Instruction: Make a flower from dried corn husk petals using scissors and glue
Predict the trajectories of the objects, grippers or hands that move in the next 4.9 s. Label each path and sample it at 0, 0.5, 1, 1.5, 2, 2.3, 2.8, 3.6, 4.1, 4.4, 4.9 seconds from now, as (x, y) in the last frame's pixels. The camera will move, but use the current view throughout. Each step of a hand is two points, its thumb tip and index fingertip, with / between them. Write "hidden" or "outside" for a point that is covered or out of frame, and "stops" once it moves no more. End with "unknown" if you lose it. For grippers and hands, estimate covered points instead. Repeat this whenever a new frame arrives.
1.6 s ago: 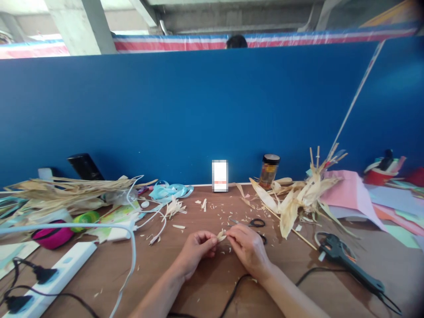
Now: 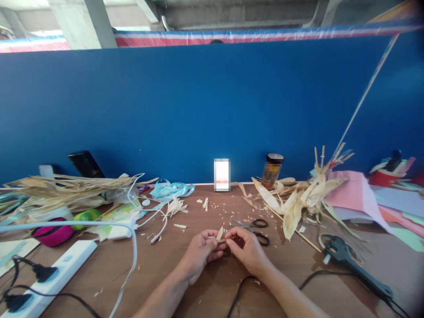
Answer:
small bunch of corn husk petals: (220, 235) (224, 239) (226, 240) (224, 241) (226, 245) (221, 239) (224, 240) (223, 240) (223, 241) (225, 242) (222, 238)
left hand: (221, 239)/(220, 236) (226, 243)/(227, 243) (227, 245)/(224, 246) (225, 244)/(222, 249) (227, 246)/(223, 251) (222, 241)/(220, 244) (226, 247)/(224, 246) (226, 248)/(223, 248) (228, 249)/(225, 248) (224, 241)/(224, 247) (225, 244)/(222, 249)
right hand: (229, 240)/(227, 241) (228, 240)/(228, 237) (227, 242)/(227, 231) (227, 240)/(227, 233) (228, 236)/(229, 237) (228, 237)/(230, 239) (227, 240)/(227, 231) (224, 243)/(228, 235) (225, 243)/(227, 234) stops

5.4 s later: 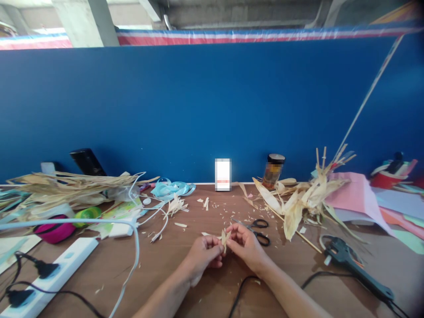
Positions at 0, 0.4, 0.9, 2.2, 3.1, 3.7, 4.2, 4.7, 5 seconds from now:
left hand: (227, 246)/(224, 249) (225, 245)/(222, 248) (226, 247)/(223, 249) (224, 239)/(225, 245) (223, 240)/(223, 236) (224, 240)/(223, 240) (226, 242)/(224, 244) stops
right hand: (226, 240)/(227, 233) (229, 236)/(228, 233) (226, 239)/(228, 241) (226, 240)/(228, 245) (235, 227)/(236, 230) (226, 239)/(229, 239) (225, 239)/(228, 239) (227, 237)/(228, 234) (227, 236)/(228, 236)

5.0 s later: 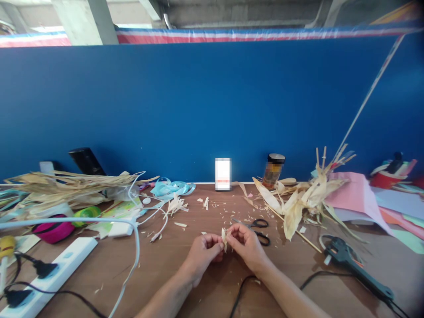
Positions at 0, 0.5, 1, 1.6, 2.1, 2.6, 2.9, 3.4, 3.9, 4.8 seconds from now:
small bunch of corn husk petals: (224, 237) (224, 238) (224, 237) (224, 237) (224, 235) (223, 237) (223, 236) (226, 232) (234, 224) (230, 227)
left hand: (226, 243)/(224, 246) (226, 242)/(223, 246) (225, 241)/(223, 243) (225, 241)/(224, 243) (225, 239)/(222, 245) (225, 239)/(222, 247) (225, 239)/(222, 247) (226, 234)/(225, 242) (233, 230)/(234, 231) (231, 233)/(232, 234)
right hand: (227, 236)/(228, 236) (225, 239)/(227, 243) (232, 230)/(233, 235) (227, 237)/(229, 240) (224, 241)/(226, 244) (227, 236)/(227, 244) (226, 238)/(227, 247) (226, 238)/(227, 243) (234, 227)/(236, 233) (231, 231)/(233, 237)

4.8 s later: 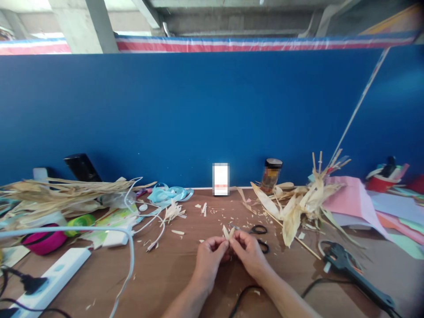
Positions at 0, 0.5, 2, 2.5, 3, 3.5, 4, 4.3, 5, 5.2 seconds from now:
black hot glue gun: (344, 263) (344, 263) (344, 263) (344, 263) (344, 263) (344, 263) (344, 263) (344, 263) (345, 262) (366, 257)
right hand: (230, 239)/(231, 245) (230, 239)/(232, 245) (231, 238)/(233, 244) (231, 237)/(234, 245) (231, 237)/(234, 244) (231, 238)/(233, 245) (244, 232)/(241, 234) (291, 290)/(280, 279) (357, 280)/(355, 265) (377, 279)/(373, 258)

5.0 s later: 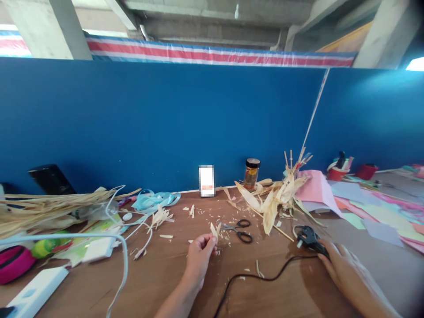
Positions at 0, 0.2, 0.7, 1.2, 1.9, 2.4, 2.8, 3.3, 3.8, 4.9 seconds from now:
black hot glue gun: (311, 240) (323, 232) (262, 227) (239, 235) (238, 237) (237, 237) (237, 237) (236, 237) (236, 237) (245, 231)
right hand: (320, 252)/(318, 241) (331, 248)/(328, 232) (263, 241)/(259, 245) (245, 238)/(237, 249) (244, 240)/(236, 251) (242, 242)/(236, 252) (243, 241)/(236, 252) (243, 241)/(236, 252) (243, 241)/(236, 252) (250, 236)/(240, 244)

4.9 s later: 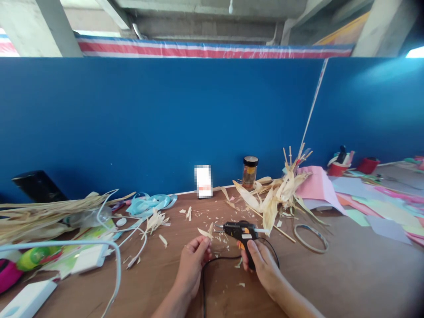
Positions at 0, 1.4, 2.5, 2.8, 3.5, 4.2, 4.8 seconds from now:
black hot glue gun: (244, 234) (229, 226) (228, 227) (228, 227) (230, 226) (228, 227) (231, 223)
left hand: (210, 239)/(210, 243) (213, 242)/(215, 241) (212, 241)/(213, 246) (213, 241)/(212, 246) (214, 241)/(215, 239) (214, 242)/(215, 244) (216, 244)/(217, 247)
right hand: (248, 240)/(239, 248) (218, 242)/(221, 239) (217, 243)/(220, 239) (217, 243)/(220, 239) (217, 242)/(220, 238) (218, 244)/(220, 240) (221, 238)/(223, 233)

